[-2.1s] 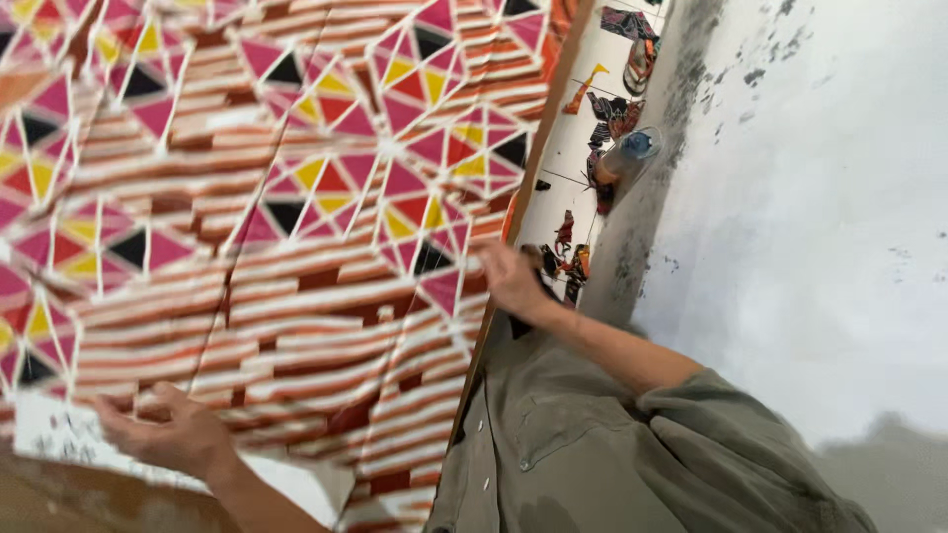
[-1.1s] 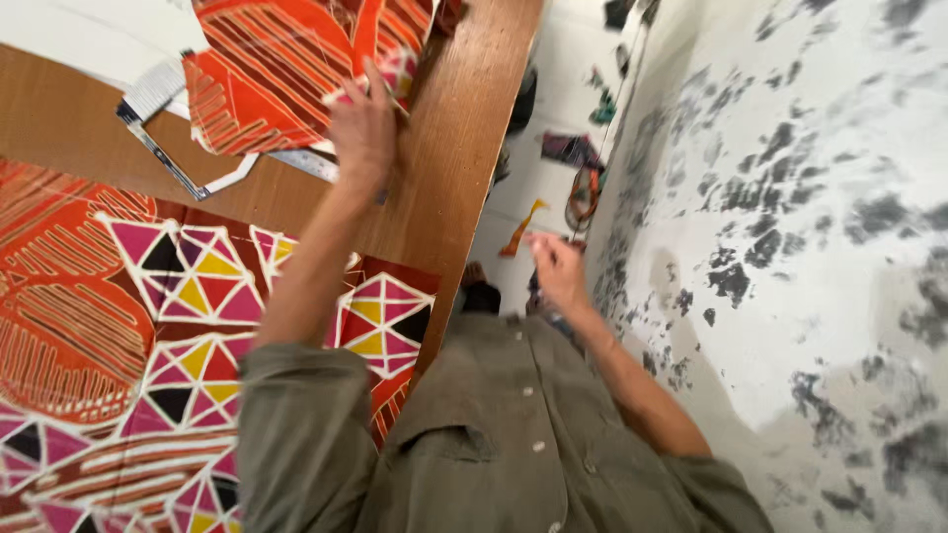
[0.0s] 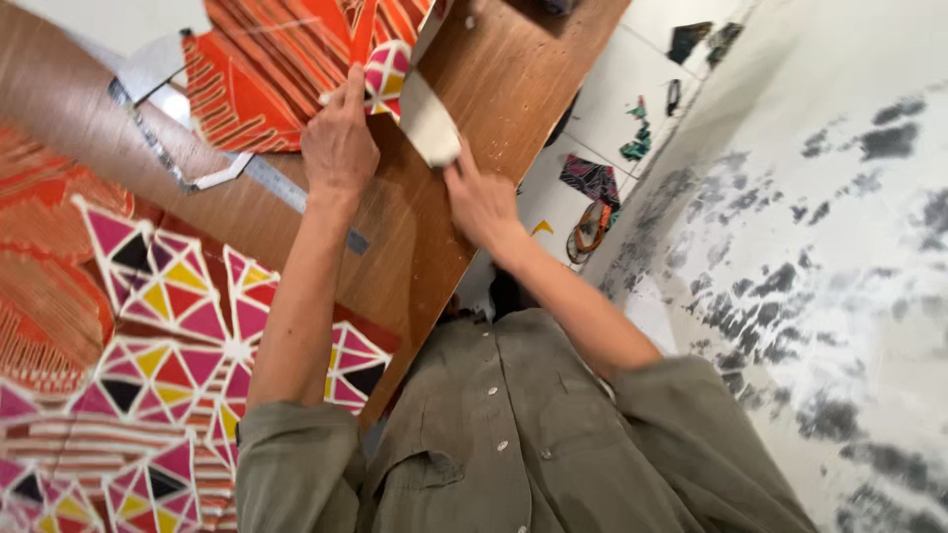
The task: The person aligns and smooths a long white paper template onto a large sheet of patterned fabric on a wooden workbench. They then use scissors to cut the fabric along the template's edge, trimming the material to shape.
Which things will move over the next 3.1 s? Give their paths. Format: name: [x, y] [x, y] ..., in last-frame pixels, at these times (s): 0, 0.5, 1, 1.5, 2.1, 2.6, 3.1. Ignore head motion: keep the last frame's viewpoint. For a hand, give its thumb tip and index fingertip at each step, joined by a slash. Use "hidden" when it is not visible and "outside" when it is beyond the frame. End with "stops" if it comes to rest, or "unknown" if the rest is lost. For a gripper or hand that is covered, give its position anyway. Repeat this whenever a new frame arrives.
narrow white paper template (HERITAGE): [425, 118] [457, 149] [426, 195] [241, 428] outside outside outside
orange patterned cut fabric piece: [296, 67] [274, 198] [274, 198] [274, 198] hidden hidden hidden
left hand: [352, 120]/[352, 55] [459, 188]/[453, 224] [426, 365]/[431, 365] [167, 392]/[164, 351] outside outside outside
right hand: [462, 193]/[455, 168] [522, 255]/[525, 260] [519, 269]/[520, 276] [374, 494]/[374, 455] outside outside outside

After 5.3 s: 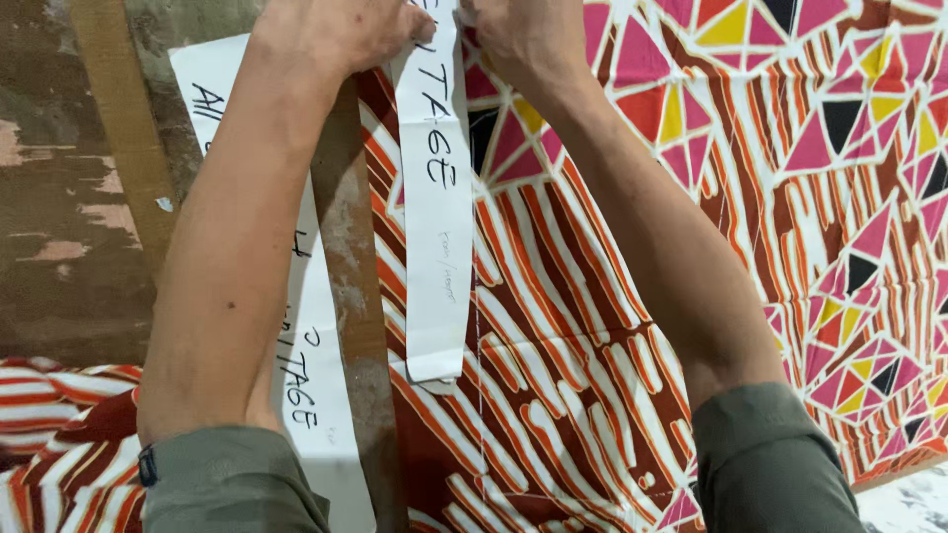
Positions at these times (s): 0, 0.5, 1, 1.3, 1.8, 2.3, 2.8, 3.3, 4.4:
narrow white paper template (HERITAGE): [434, 133] [446, 114] [451, 112] [441, 108] [457, 169] [467, 248] [446, 203] [444, 249] hidden
small white tailor's chalk: hidden hidden [505, 12] [486, 66] [485, 178] [478, 311] [487, 215] hidden hidden
left hand: [424, 17]/[393, 11] [437, 23]/outside [433, 97]/[421, 63] [451, 248]/[444, 152] [440, 273]/[447, 185] [437, 332]/[445, 220] [443, 296]/[441, 254] [509, 302]/[488, 247] [456, 314]/[443, 296]

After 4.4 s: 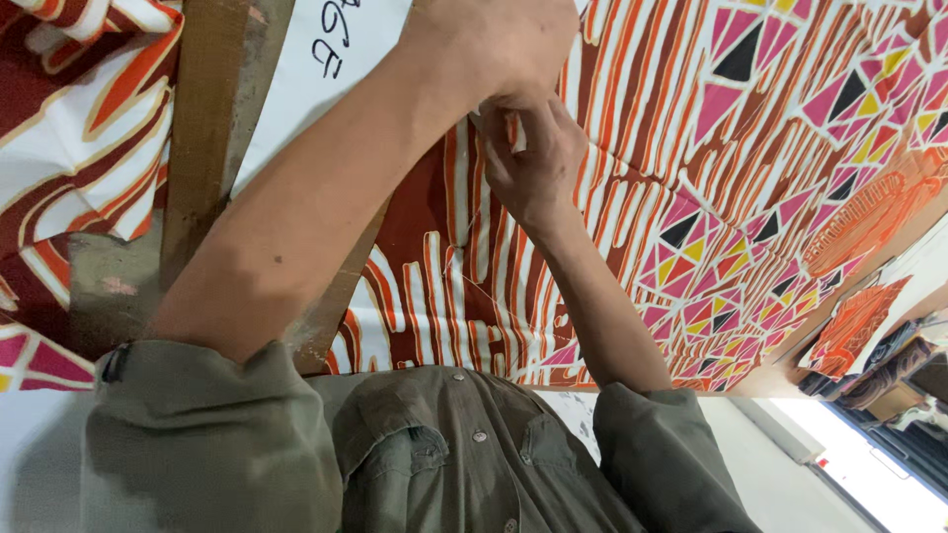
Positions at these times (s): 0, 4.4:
left hand: [511, 101]/[504, 77] outside
right hand: [493, 107]/[499, 94] outside

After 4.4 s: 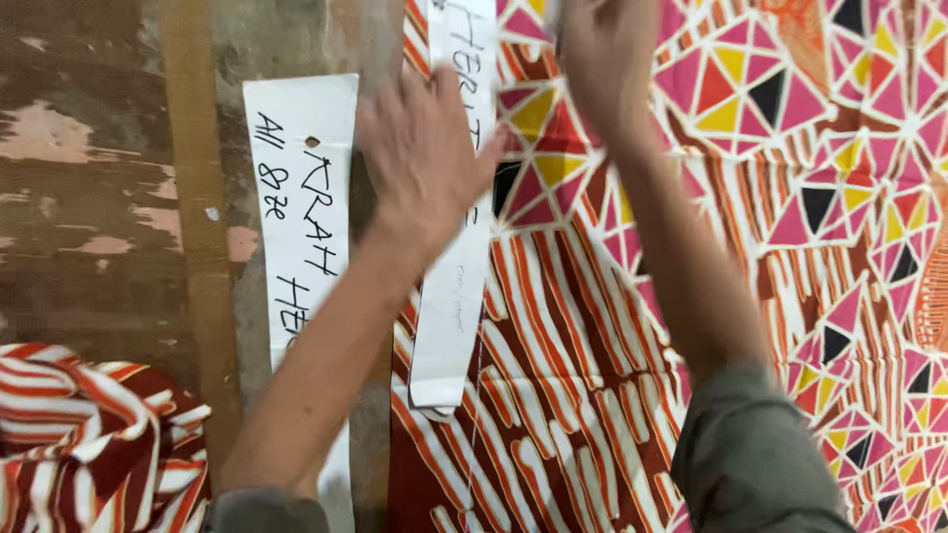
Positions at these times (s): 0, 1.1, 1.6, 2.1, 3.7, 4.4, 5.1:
wide white paper template (KRAH HERITAGE): [304, 281] [286, 262] [269, 473] hidden [923, 430] [815, 357] [785, 388]
narrow white paper template (HERITAGE): [471, 126] outside outside outside [726, 350] [653, 325] [686, 334]
small white tailor's chalk: [552, 15] hidden hidden hidden hidden hidden [809, 483]
left hand: [495, 127]/[436, 61] outside outside outside [765, 308]/[740, 318] [650, 350]/[648, 332] [771, 392]/[762, 381]
right hand: [575, 39]/[558, 42] [292, 319]/[312, 296] [282, 413]/[317, 309] unknown

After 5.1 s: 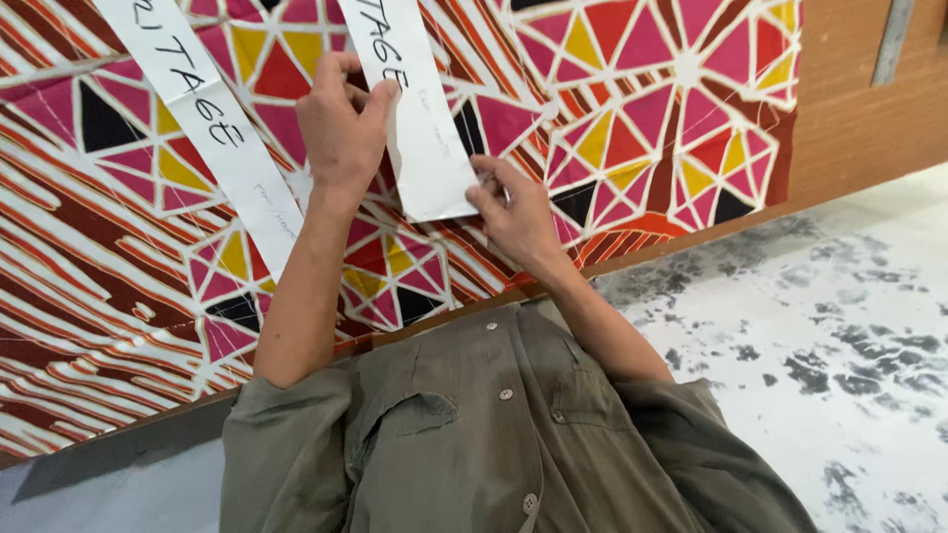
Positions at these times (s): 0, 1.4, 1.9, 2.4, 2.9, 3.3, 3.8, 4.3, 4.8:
wide white paper template (KRAH HERITAGE): [397, 67] hidden [402, 42] outside outside outside outside outside outside
small white tailor's chalk: [501, 192] [551, 209] [504, 218] [566, 147] outside outside outside outside hidden
right hand: [470, 191]/[471, 162] [512, 197]/[511, 204] [480, 208]/[492, 214] [522, 134]/[537, 134] outside outside outside outside outside

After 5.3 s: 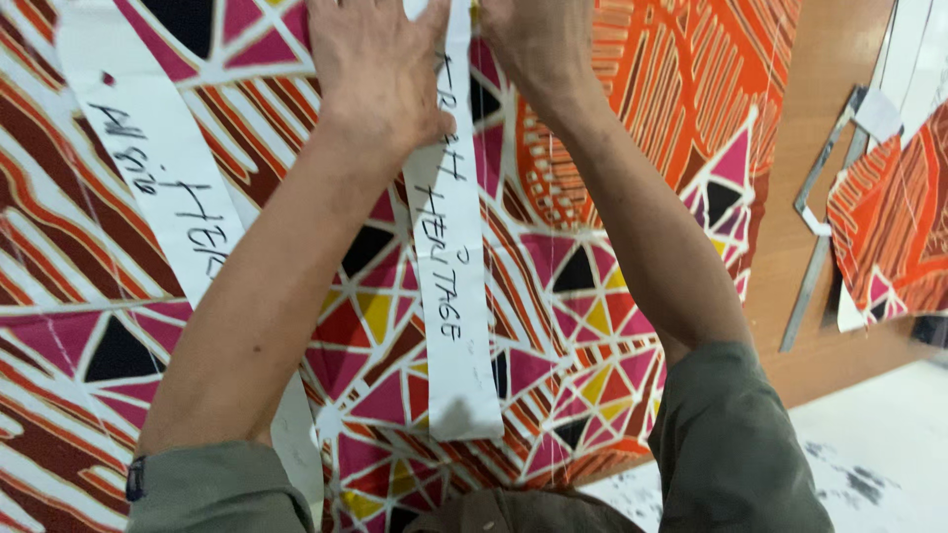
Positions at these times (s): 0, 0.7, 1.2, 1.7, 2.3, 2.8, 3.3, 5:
wide white paper template (KRAH HERITAGE): [447, 207] [448, 244] [477, 337] [485, 335] [487, 323] [468, 297] [461, 332] [466, 174]
small white tailor's chalk: hidden [488, 249] [478, 332] [470, 402] [506, 369] [541, 336] hidden hidden
left hand: [439, 130]/outside [457, 330]/[453, 314] [468, 385]/[456, 295] [476, 372]/[447, 323] [471, 355]/[445, 328] [486, 358]/[475, 327] [554, 386]/[521, 338] [443, 361]/[416, 337]

